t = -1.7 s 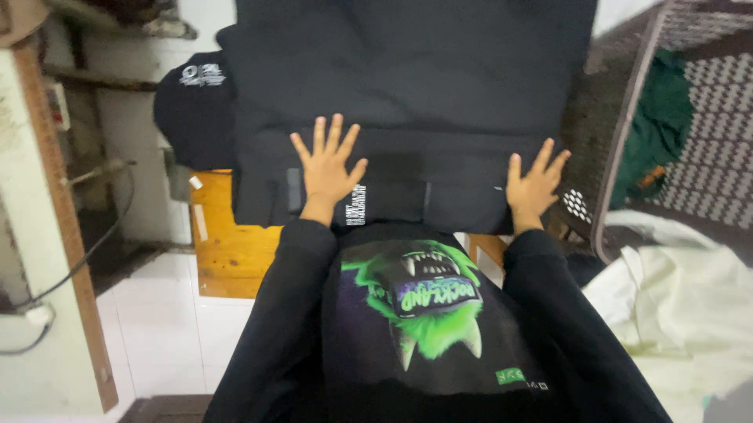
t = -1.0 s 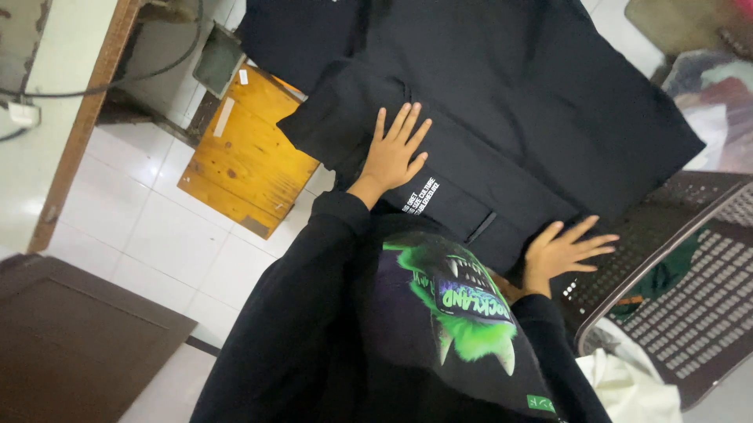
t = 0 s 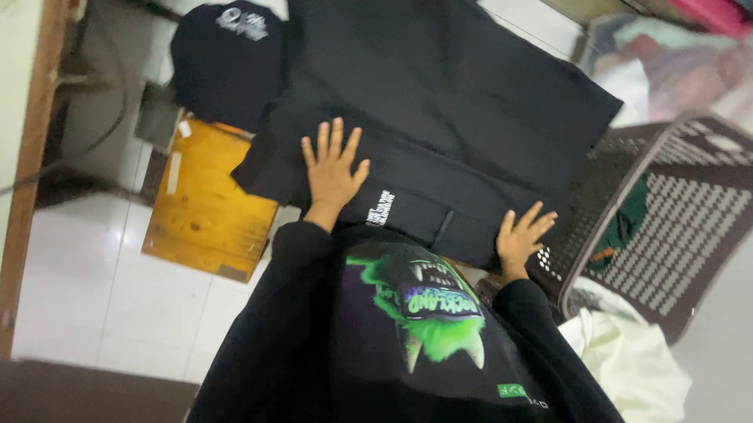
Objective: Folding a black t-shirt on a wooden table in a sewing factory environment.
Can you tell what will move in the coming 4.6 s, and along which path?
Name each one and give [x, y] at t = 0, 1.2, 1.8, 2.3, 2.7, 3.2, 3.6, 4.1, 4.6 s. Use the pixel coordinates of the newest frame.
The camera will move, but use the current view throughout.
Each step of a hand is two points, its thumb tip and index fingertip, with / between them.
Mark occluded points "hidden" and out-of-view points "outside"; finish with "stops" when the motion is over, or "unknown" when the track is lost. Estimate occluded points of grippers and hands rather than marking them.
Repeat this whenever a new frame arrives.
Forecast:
black garment with zippered pockets: [424, 123] [433, 152] [436, 154] [422, 174] [412, 179] [402, 185] [399, 186] [410, 187] [408, 180]
left hand: [366, 163]/[359, 130] [421, 15]/[422, 11] [403, 20]/[436, 18] [372, 113]/[413, 105] [357, 161]/[383, 155] [339, 208]/[358, 200] [344, 216]/[344, 206] [435, 180]/[450, 153] [431, 179]/[447, 146]
right hand: [512, 214]/[540, 205] [595, 114]/[599, 94] [607, 141]/[637, 130] [614, 206]/[603, 187] [584, 240]/[581, 228] [543, 274]/[543, 256] [531, 283]/[534, 262] [524, 203]/[555, 187] [502, 185]/[529, 165]

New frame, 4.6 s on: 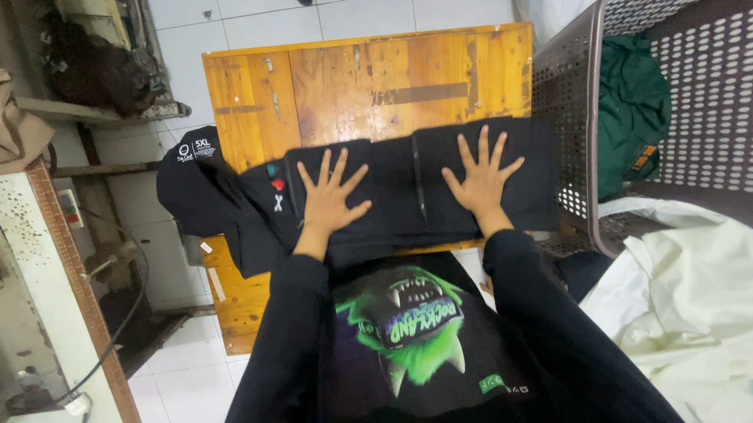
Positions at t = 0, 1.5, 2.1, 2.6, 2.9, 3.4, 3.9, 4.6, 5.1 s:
black garment with zippered pockets: [388, 194] [358, 155] [367, 138] [362, 149] [360, 149] [333, 162] [339, 159] [358, 145] [367, 143]
left hand: [371, 201]/[368, 166] [202, 187]/[211, 189] [256, 255]/[234, 259] [236, 212]/[229, 203] [229, 217]/[225, 203] [202, 235]/[210, 222] [201, 220]/[188, 214] [267, 233]/[250, 202] [312, 229]/[305, 201]
right hand: [445, 169]/[458, 136] [437, 159]/[459, 134] [432, 95]/[441, 60] [267, 226]/[258, 222] [281, 266]/[270, 262] [275, 278]/[269, 277] [272, 297]/[258, 294] [375, 172]/[380, 142] [372, 212]/[374, 177]

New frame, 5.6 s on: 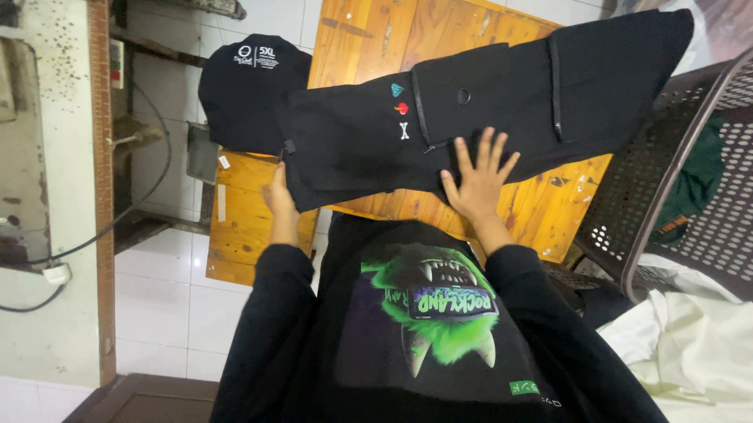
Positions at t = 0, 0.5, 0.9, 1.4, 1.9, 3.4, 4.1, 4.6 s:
black garment with zippered pockets: [476, 115] [472, 114] [474, 112] [474, 114] [482, 118] [477, 144] [488, 152] [481, 141]
left hand: [289, 166]/[269, 176] [302, 190]/[293, 170] [302, 193]/[275, 160] [298, 193]/[260, 164] [378, 196]/[389, 170] [399, 189]/[390, 170] [394, 179]/[374, 158] [429, 193]/[432, 143]
right hand: [444, 173]/[457, 139] [431, 170]/[439, 138] [430, 194]/[436, 157] [436, 177]/[434, 166] [526, 185]/[520, 157] [603, 242]/[605, 245] [622, 258]/[641, 250] [620, 222]/[622, 221]

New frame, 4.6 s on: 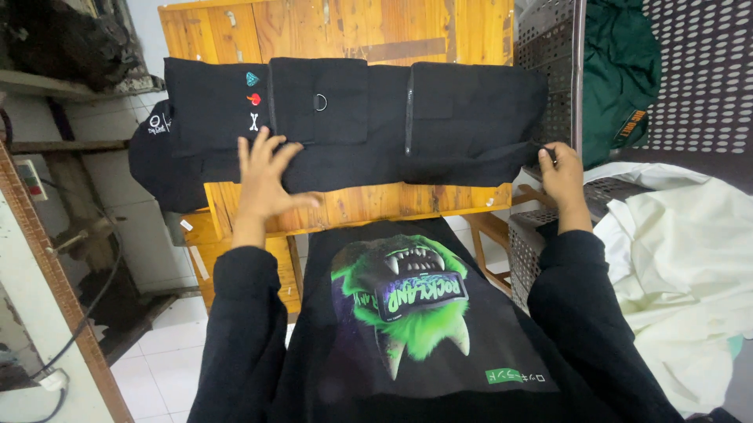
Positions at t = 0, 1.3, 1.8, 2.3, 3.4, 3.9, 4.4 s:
black garment with zippered pockets: [359, 123] [365, 119] [358, 119] [363, 119] [276, 137] [316, 129] [318, 135]
left hand: [316, 194]/[299, 146] [332, 163]/[327, 135] [350, 166]/[344, 138] [393, 174]/[396, 143] [245, 138]/[235, 130] [304, 152]/[289, 128] [334, 168]/[315, 136]
right hand: [543, 148]/[545, 146] [515, 156]/[551, 142] [493, 125]/[514, 101] [512, 117]/[523, 125] [346, 143]/[343, 111] [412, 114]/[416, 82] [373, 141]/[368, 113]

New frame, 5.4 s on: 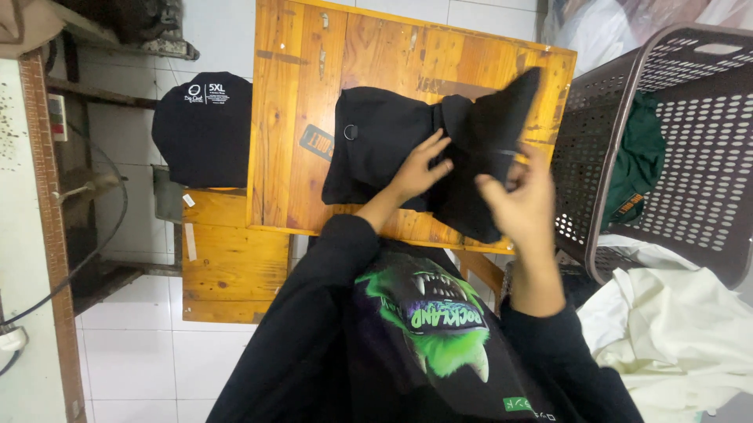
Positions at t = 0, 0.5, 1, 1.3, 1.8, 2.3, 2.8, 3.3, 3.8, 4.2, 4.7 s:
black garment with zippered pockets: [429, 150] [372, 150] [386, 146] [389, 145] [390, 150] [393, 147] [393, 152] [439, 150] [437, 163] [411, 185] [428, 151]
left hand: [445, 163]/[446, 137] [339, 132]/[320, 118] [375, 146]/[358, 104] [379, 153]/[359, 112] [378, 166]/[360, 122] [376, 213]/[383, 176] [357, 164]/[336, 169] [372, 156]/[352, 154] [409, 147]/[386, 121] [379, 171]/[372, 156] [374, 169]/[385, 143]
right hand: [479, 180]/[508, 146] [398, 154]/[409, 122] [411, 131]/[428, 101] [416, 129]/[430, 96] [425, 132]/[430, 101] [420, 178]/[437, 142] [373, 235]/[360, 183] [468, 177]/[516, 154] [473, 153]/[477, 152] [448, 171]/[449, 162] [474, 171]/[473, 164]

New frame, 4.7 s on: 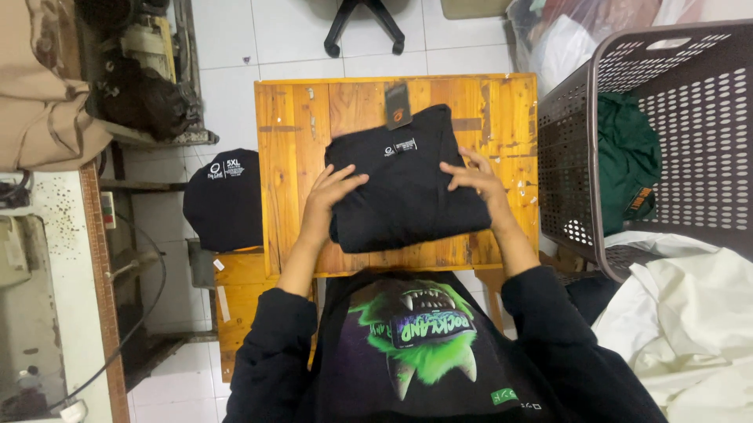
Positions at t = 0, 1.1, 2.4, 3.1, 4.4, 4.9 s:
black garment with zippered pockets: [406, 182] [390, 192] [395, 173] [387, 184] [396, 179] [395, 189]
left hand: [362, 205]/[366, 182] [338, 172]/[333, 165] [348, 151]/[333, 147] [341, 227]/[343, 220] [369, 199]/[367, 190] [377, 225]/[373, 211]
right hand: [451, 192]/[449, 186] [443, 169]/[446, 166] [441, 127]/[449, 137] [394, 267]/[398, 262] [429, 180]/[444, 177] [433, 197]/[444, 195]

